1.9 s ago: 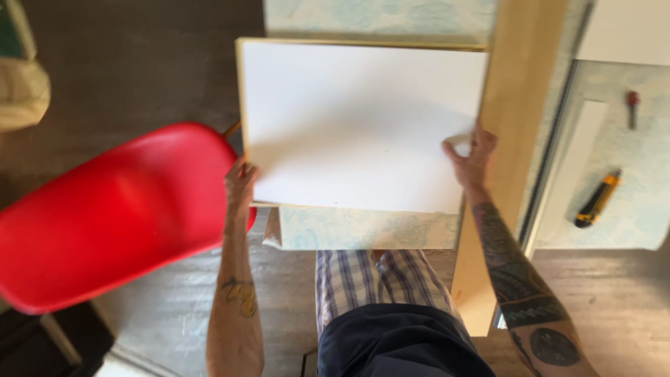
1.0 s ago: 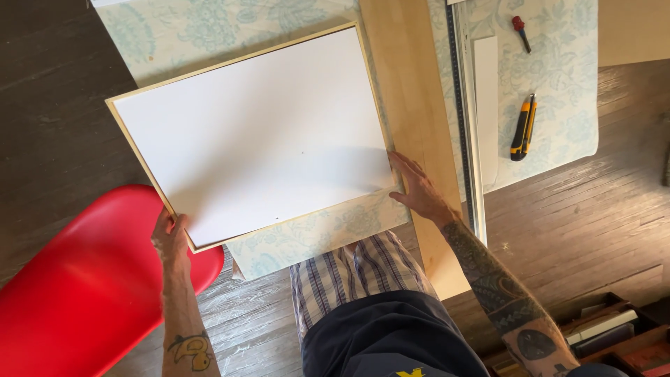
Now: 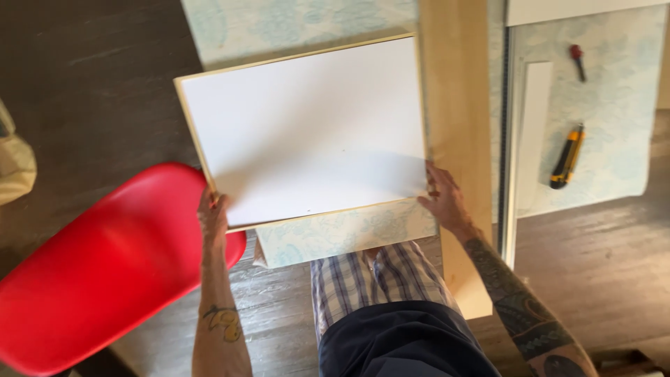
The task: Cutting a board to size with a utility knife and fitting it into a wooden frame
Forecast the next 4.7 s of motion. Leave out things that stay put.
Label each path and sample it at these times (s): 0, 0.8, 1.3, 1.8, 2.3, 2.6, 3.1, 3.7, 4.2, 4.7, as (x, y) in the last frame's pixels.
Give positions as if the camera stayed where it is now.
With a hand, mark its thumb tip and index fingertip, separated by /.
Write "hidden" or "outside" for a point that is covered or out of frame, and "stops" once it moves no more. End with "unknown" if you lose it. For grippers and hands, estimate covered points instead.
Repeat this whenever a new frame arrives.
white rectangular board: (312, 133) (347, 132) (383, 131) (350, 172) (325, 138) (324, 135) (320, 132) (312, 135) (308, 125) (315, 126)
left hand: (225, 197)/(212, 184) (188, 233)/(182, 229) (305, 182)/(299, 165) (240, 130)/(234, 110) (221, 192)/(212, 185) (224, 195)/(211, 182) (222, 204)/(211, 182) (229, 202)/(211, 182) (236, 213)/(208, 194) (251, 222)/(221, 208)
right hand: (416, 199)/(427, 163) (458, 188)/(456, 184) (365, 311)/(363, 310) (475, 161)/(478, 167) (430, 135)/(435, 141) (429, 135)/(434, 142) (418, 136)/(426, 135) (409, 145)/(427, 127) (437, 186)/(438, 153) (427, 191)/(432, 172)

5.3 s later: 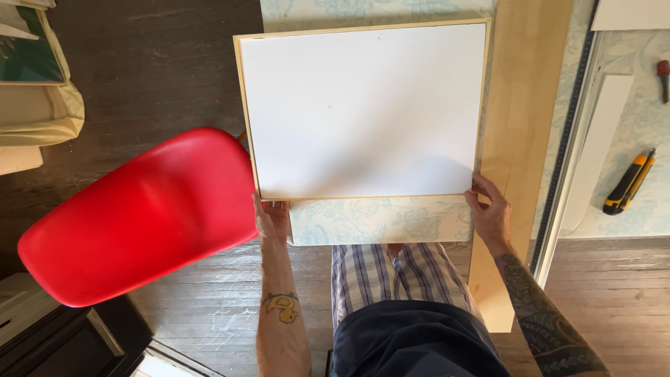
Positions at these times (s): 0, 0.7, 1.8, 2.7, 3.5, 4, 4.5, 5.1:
white rectangular board: (363, 113) (355, 110) (353, 107) (360, 112) (368, 109) (367, 110) (377, 111) (360, 113)
light wooden frame: (362, 112) (351, 109) (345, 106) (356, 112) (367, 107) (367, 107) (377, 107) (349, 111)
left hand: (255, 193)/(262, 185) (256, 190)/(265, 188) (255, 187)/(261, 186) (260, 190)/(258, 186) (268, 188)/(264, 186) (274, 192)/(257, 184) (286, 197)/(266, 189) (278, 197)/(268, 188)
right hand: (466, 194)/(474, 175) (465, 194)/(473, 176) (463, 203)/(472, 183) (461, 195)/(477, 172) (462, 193)/(480, 169) (478, 196)/(483, 175) (502, 186)/(495, 179) (490, 184)/(489, 173)

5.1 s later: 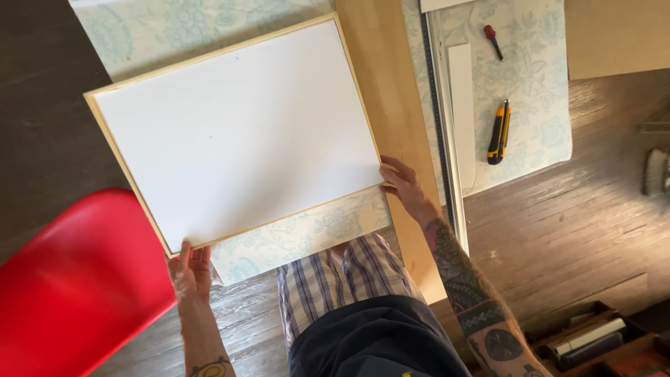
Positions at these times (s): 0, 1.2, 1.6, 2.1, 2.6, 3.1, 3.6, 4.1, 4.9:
white rectangular board: (241, 136) (298, 118) (273, 164) (242, 177) (272, 140) (264, 130) (256, 131) (247, 129) (249, 128)
light wooden frame: (240, 135) (272, 131) (257, 138) (257, 138) (257, 138) (257, 138) (257, 138) (249, 133) (253, 134)
left hand: (187, 243)/(174, 237) (171, 231)/(180, 237) (131, 238)/(94, 214) (65, 255)/(69, 283) (161, 186)/(149, 182) (171, 199)/(148, 186) (181, 200)/(157, 186) (176, 195)/(139, 175) (179, 181)/(131, 168)
right hand: (381, 170)/(379, 159) (430, 164)/(429, 151) (451, 161)/(443, 133) (471, 93)/(467, 80) (388, 116)/(387, 120) (373, 111)/(373, 115) (354, 118)/(369, 100) (350, 113)/(353, 95) (340, 55)/(329, 22)

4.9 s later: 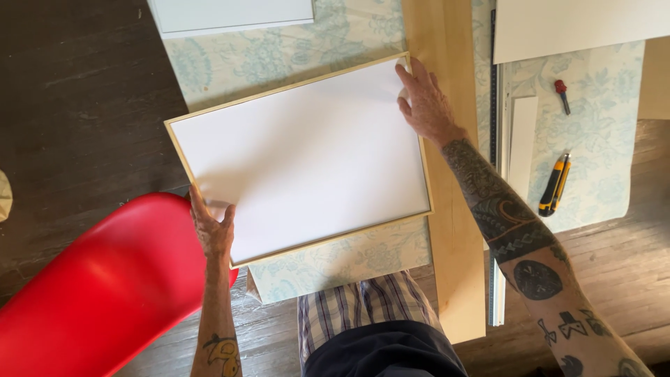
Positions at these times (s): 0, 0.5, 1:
left hand: (233, 203)/(190, 186) (239, 216)/(198, 187) (216, 184)/(183, 168)
right hand: (404, 97)/(399, 66) (403, 140)/(402, 98) (399, 111)/(397, 77)

